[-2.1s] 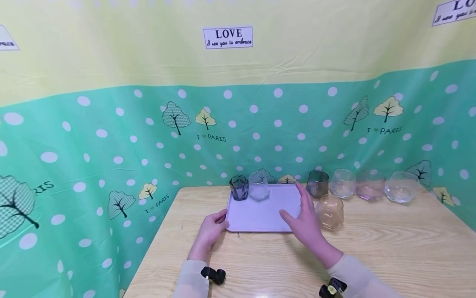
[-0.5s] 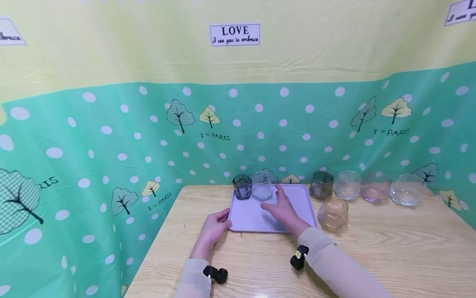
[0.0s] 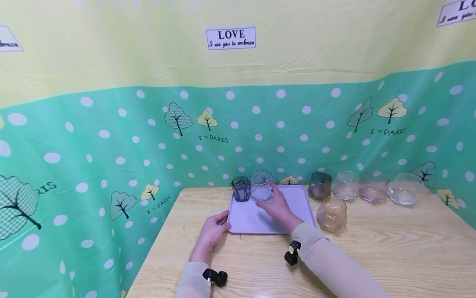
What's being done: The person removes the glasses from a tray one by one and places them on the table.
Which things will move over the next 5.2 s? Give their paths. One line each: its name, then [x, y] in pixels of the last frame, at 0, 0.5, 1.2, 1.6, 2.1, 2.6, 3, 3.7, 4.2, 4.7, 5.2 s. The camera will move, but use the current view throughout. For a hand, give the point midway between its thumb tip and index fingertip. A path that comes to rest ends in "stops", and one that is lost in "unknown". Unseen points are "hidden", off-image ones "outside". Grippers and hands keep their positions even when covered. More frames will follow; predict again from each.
clear faceted glass: [261, 187] [261, 187] [261, 186] [261, 187] [262, 189] [264, 191] [264, 193] [267, 197] [268, 206] [274, 212] [285, 217]
right hand: [263, 193] [262, 183] [261, 177] [260, 180] [261, 183] [263, 186] [263, 187] [265, 189] [267, 198] [272, 202] [283, 210]

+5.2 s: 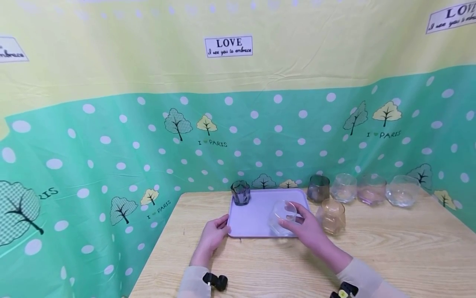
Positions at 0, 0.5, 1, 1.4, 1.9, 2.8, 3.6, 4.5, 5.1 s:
clear faceted glass: [284, 219] [305, 226] [326, 236] [349, 242] [366, 236] [365, 218] stops
right hand: [281, 213] [305, 220] [328, 230] [352, 236] [370, 228] [371, 211] [368, 210] [375, 202] [336, 212]

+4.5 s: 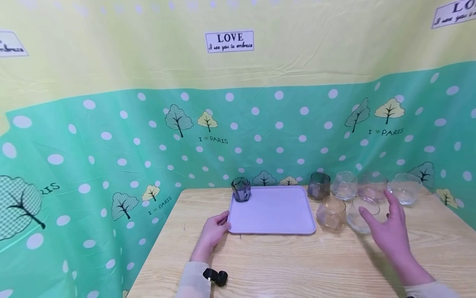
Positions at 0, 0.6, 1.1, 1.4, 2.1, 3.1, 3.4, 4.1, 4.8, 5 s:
right hand: [376, 200] [336, 210] [299, 214] [280, 213] [268, 216] [258, 204] [257, 204] [255, 205] [255, 203] [254, 201]

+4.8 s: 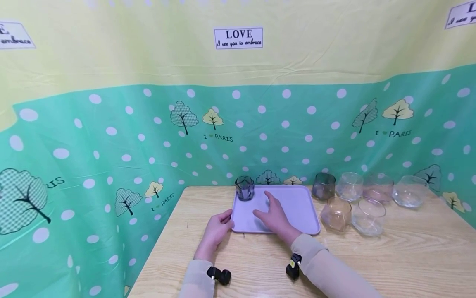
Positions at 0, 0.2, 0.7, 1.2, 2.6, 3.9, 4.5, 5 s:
dark smoky faceted glass: [245, 188] [245, 188] [245, 188] [245, 188] [244, 187] [266, 216] [306, 242] [338, 242]
right hand: [259, 202] [258, 200] [258, 196] [255, 194] [242, 182] [265, 211] [304, 234] [335, 234]

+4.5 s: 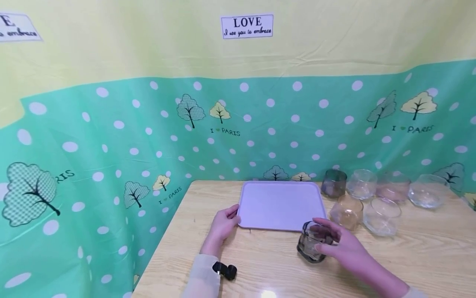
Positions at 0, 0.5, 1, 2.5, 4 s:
dark smoky faceted glass: [315, 242] [348, 243] [363, 239] [416, 241] [419, 222]
right hand: [312, 233] [345, 235] [360, 231] [413, 230] [427, 214]

